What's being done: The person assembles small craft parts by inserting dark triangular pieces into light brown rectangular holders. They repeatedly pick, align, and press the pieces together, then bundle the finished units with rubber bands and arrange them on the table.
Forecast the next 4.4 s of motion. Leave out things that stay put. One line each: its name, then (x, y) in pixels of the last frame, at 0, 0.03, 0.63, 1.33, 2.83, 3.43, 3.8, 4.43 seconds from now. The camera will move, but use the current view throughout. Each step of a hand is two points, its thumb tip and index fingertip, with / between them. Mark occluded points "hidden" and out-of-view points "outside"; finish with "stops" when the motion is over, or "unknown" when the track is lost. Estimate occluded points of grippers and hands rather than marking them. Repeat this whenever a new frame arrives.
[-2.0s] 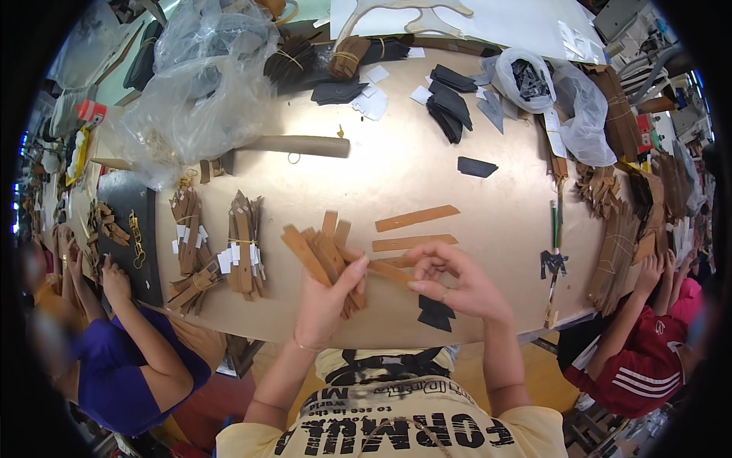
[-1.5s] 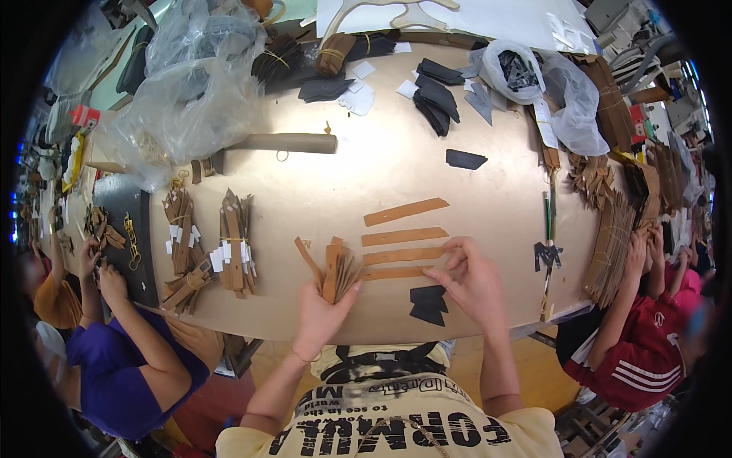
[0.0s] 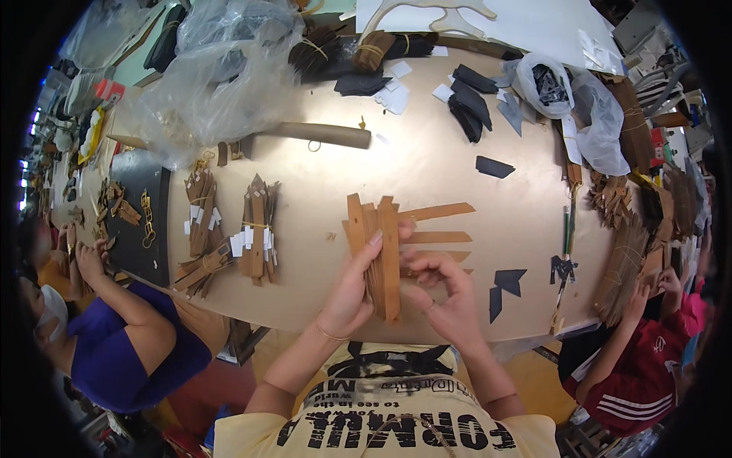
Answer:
bunch of light brown leather strips: (375, 254) (374, 253) (334, 222) (304, 207) (350, 226) (321, 229) (337, 227) (337, 233)
light brown leather strip: (390, 258) (390, 259) (395, 237) (421, 197) stops
light brown leather strip: hidden hidden hidden hidden (385, 225) (432, 179) (420, 180) (424, 181)
left hand: (375, 233)/(408, 232) (371, 231)/(404, 228) (358, 220)/(361, 206) (339, 208)/(333, 202) (366, 217)/(368, 204) (315, 210)/(328, 195) (350, 216)/(351, 201) (361, 219)/(356, 212)
right hand: (407, 295)/(420, 276) (396, 294)/(410, 275) (417, 249)/(414, 237) (443, 193)/(449, 181) (395, 238)/(403, 224) (436, 181)/(436, 176) (419, 196)/(424, 185) (406, 201)/(406, 190)

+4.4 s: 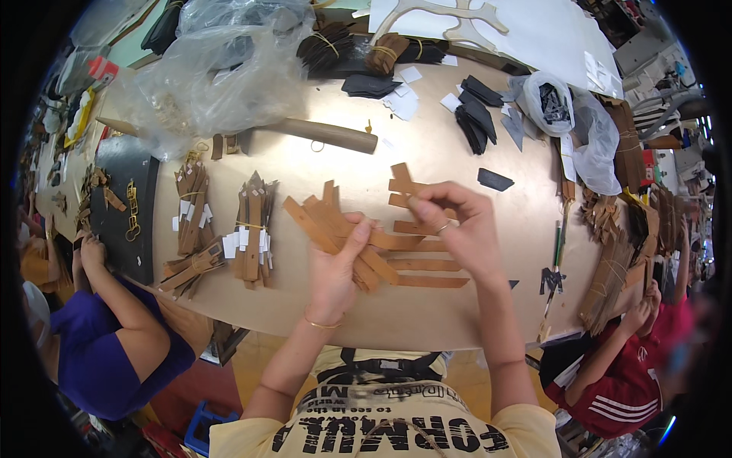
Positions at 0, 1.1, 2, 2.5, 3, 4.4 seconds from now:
bunch of light brown leather strips: (337, 238) (324, 247) (281, 240) (281, 234) (310, 244) (320, 233)
light brown leather strip: (407, 187) hidden (431, 276) stops
light brown leather strip: hidden (391, 267) (411, 166) (398, 332) (411, 301) (423, 301)
left hand: (364, 225)/(358, 217) (349, 240)/(345, 228) (294, 222)/(292, 214) (293, 218)/(295, 209) (326, 230)/(328, 221) (320, 216)/(342, 201)
right hand: (412, 209)/(412, 198) (418, 253)/(401, 255) (437, 167)/(436, 164) (415, 336)/(414, 329) (434, 309)/(441, 305) (443, 177)/(444, 174)

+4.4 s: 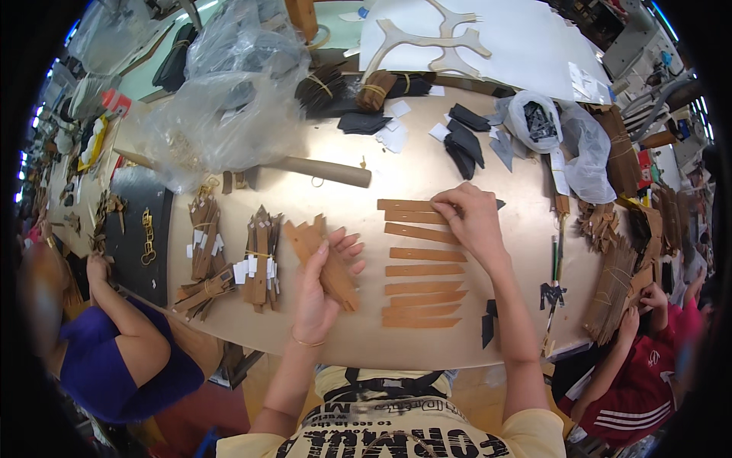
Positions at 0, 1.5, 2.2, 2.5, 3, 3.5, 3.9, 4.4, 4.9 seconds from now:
bunch of light brown leather strips: (323, 261) (281, 292) (268, 293) (284, 283) (322, 288) (337, 282) (344, 267) (363, 278) (296, 275)
light brown leather strip: hidden (396, 361) (404, 183) (409, 192) stops
light brown leather strip: hidden hidden hidden hidden hidden hidden hidden (385, 283) (405, 361)
hammer with wooden handle: (320, 169) (320, 169) (320, 169) (320, 169) (318, 170) (325, 152) stops
left hand: (321, 245)/(342, 231) (271, 274)/(287, 256) (254, 275)/(268, 260) (274, 265)/(291, 251) (320, 271)/(337, 259) (336, 267)/(355, 255) (348, 255)/(367, 242) (373, 271)/(389, 251) (299, 262)/(317, 245)
right hand: (436, 203)/(438, 201) (418, 365)/(418, 360) (421, 178)/(423, 178) (429, 188)/(430, 185) (374, 189)/(378, 173) (462, 192)/(468, 182) (488, 200)/(498, 186) (399, 312)/(403, 295) (435, 358)/(437, 353)

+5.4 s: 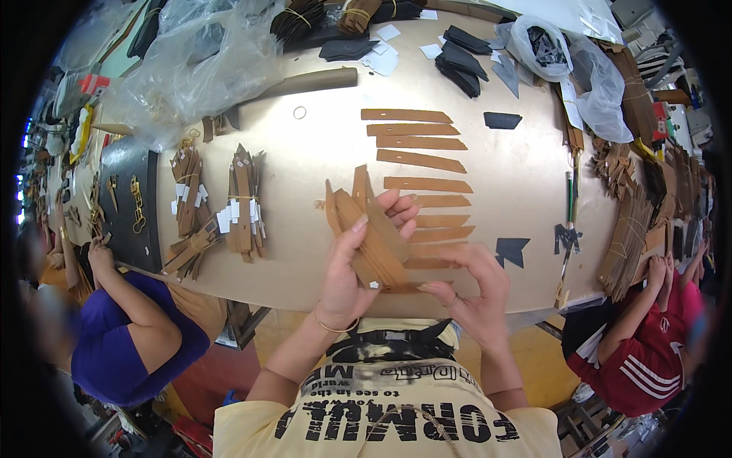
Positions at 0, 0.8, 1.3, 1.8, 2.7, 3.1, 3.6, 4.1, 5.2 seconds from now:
bunch of light brown leather strips: (366, 235) (358, 239) (342, 228) (331, 228) (334, 288) (241, 254) (282, 248) (302, 224) (241, 216)
light brown leather strip: (405, 289) (405, 289) (405, 289) (405, 289) (405, 289) (405, 289) (418, 279) stops
light brown leather strip: (381, 218) (372, 225) (383, 226) (403, 265) (393, 323) (399, 310) (409, 297) (399, 299) (399, 299)
light brown leather strip: hidden hidden hidden hidden hidden hidden hidden (318, 232) (300, 159)
left hand: (362, 218)/(394, 191) (350, 233)/(373, 182) (355, 223)/(377, 196) (374, 262)/(363, 256) (370, 314)/(366, 310) (273, 261)/(264, 241) (316, 263)/(313, 239) (300, 225)/(323, 177) (241, 207)/(248, 187)
right hand: (424, 286)/(441, 258) (395, 294)/(416, 244) (430, 251)/(431, 242) (423, 304)/(446, 237) (418, 329)/(417, 318) (429, 312)/(433, 298) (424, 299)/(428, 281) (349, 264)/(351, 243) (321, 146)/(327, 142)

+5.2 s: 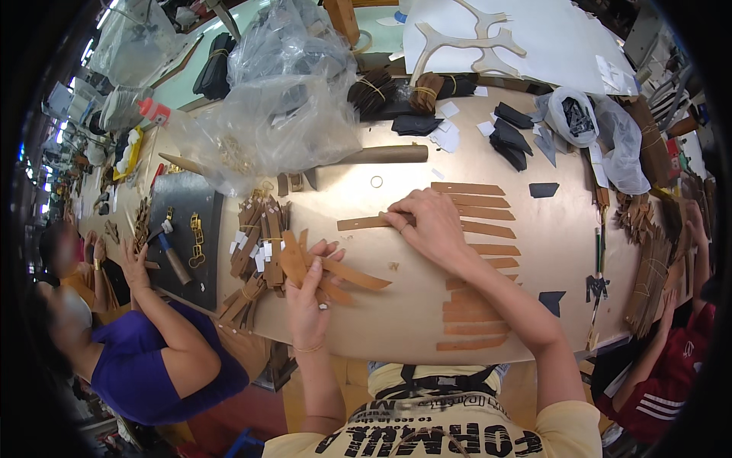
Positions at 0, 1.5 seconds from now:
bunch of light brown leather strips: (315, 269) (282, 287)
left hand: (316, 262)/(321, 244) (264, 276)/(277, 250)
right hand: (392, 213)/(396, 208) (394, 278)/(395, 273)

